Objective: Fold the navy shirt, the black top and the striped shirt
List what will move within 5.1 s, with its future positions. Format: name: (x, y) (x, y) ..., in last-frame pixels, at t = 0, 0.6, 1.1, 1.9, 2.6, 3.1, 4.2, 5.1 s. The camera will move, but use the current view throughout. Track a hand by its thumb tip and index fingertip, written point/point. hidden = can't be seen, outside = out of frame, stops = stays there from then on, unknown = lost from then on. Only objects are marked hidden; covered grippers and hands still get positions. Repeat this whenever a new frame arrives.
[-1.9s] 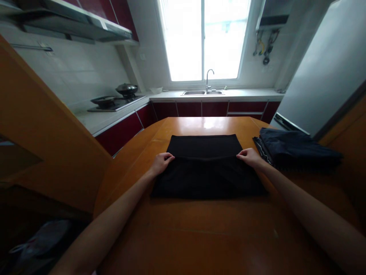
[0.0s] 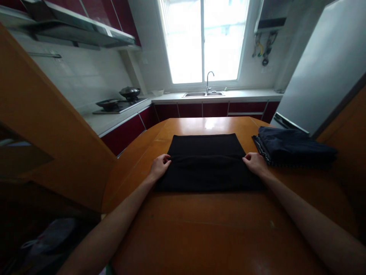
left hand: (171, 160)/(171, 157) (198, 184)/(201, 168) (198, 185)/(200, 170) (198, 184)/(200, 170) (193, 190)/(200, 175) (167, 191)/(177, 181) (166, 187)/(176, 181) (162, 191)/(174, 188)
right hand: (244, 157)/(245, 160) (218, 177)/(220, 161) (221, 175)/(225, 161) unknown

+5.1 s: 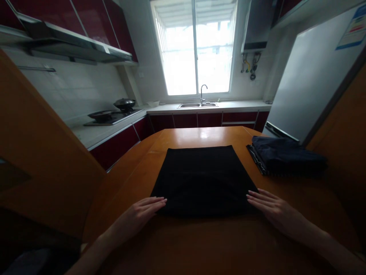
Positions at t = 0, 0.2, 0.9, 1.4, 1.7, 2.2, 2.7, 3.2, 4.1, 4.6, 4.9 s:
black top: (204, 181) (206, 205) (204, 191) (204, 172) (203, 173) (203, 174) (203, 172) (202, 172) (201, 172) (203, 176) (203, 176)
left hand: (154, 210)/(168, 205) (139, 247)/(158, 237) (142, 209)/(148, 207) (172, 153)/(170, 154) (173, 156)/(170, 157) (202, 165)/(203, 158) (178, 159)/(178, 156) (175, 160)/(172, 156) (162, 181)/(163, 182) (158, 190)/(162, 190) (156, 188)/(159, 190)
right hand: (262, 208)/(246, 201) (287, 249)/(263, 237) (271, 202)/(259, 196) (234, 151)/(234, 152) (231, 152)/(231, 153) (209, 158)/(208, 152) (224, 157)/(225, 154) (227, 160)/(230, 158) (247, 174)/(243, 176) (247, 186)/(246, 189) (249, 183)/(250, 188)

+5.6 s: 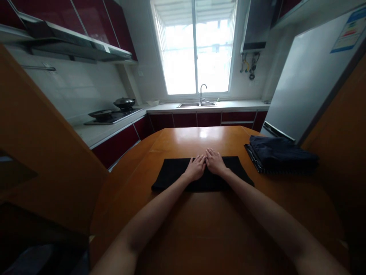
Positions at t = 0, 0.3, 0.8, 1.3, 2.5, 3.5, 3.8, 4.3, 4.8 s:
black top: (203, 176) (204, 176) (204, 174) (204, 174) (200, 173) (209, 172) (215, 173) (216, 172) (212, 169)
left hand: (204, 164)/(206, 157) (204, 168)/(203, 159) (175, 168)/(169, 162) (200, 187)/(199, 173) unknown
right hand: (208, 158)/(207, 151) (208, 165)/(212, 157) (229, 164)/(237, 158) (214, 175)/(213, 164) (238, 165)/(244, 166) unknown

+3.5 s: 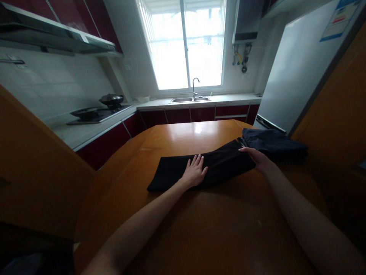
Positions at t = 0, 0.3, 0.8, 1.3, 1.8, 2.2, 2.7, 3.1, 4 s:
black top: (201, 168) (207, 169) (208, 168) (204, 166) (184, 174) (182, 178) (181, 173) (183, 175) (186, 175)
left hand: (207, 168)/(204, 157) (215, 172)/(210, 159) (210, 168)/(206, 157) (211, 173)/(210, 162) (163, 160)/(171, 158) (168, 164)/(172, 160) (165, 170)/(164, 159) (168, 175)/(168, 164) (185, 167)/(183, 159)

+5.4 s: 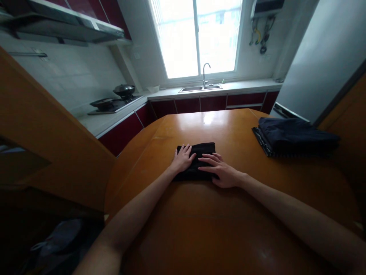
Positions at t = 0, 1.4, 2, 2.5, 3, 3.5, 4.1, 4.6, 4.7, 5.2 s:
left hand: (196, 154)/(193, 147) (198, 155)/(198, 148) (195, 157)/(197, 148) (198, 157)/(198, 147) (202, 163)/(201, 150) (177, 147)/(176, 143) (182, 150)/(179, 149) (182, 148)/(179, 143) (182, 148)/(180, 142) (183, 147)/(179, 139)
right hand: (216, 178)/(198, 170) (212, 161)/(204, 159) (212, 153)/(211, 144) stops

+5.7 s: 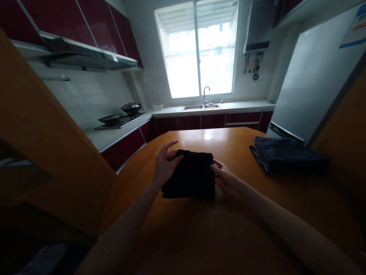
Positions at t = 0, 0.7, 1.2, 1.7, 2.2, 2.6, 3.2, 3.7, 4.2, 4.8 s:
black top: (190, 175) (249, 163) (303, 137) (307, 132) (286, 149) (285, 151) (289, 150) stops
left hand: (184, 156)/(177, 142) (229, 147)/(219, 135) (281, 119)/(269, 111) (277, 116)/(266, 109) unknown
right hand: (210, 166)/(207, 160) (277, 158)/(281, 153) (334, 124)/(335, 118) (325, 113)/(324, 113) (292, 133)/(296, 136) (290, 132)/(292, 130) (268, 130)/(267, 124) (211, 177)/(209, 169) stops

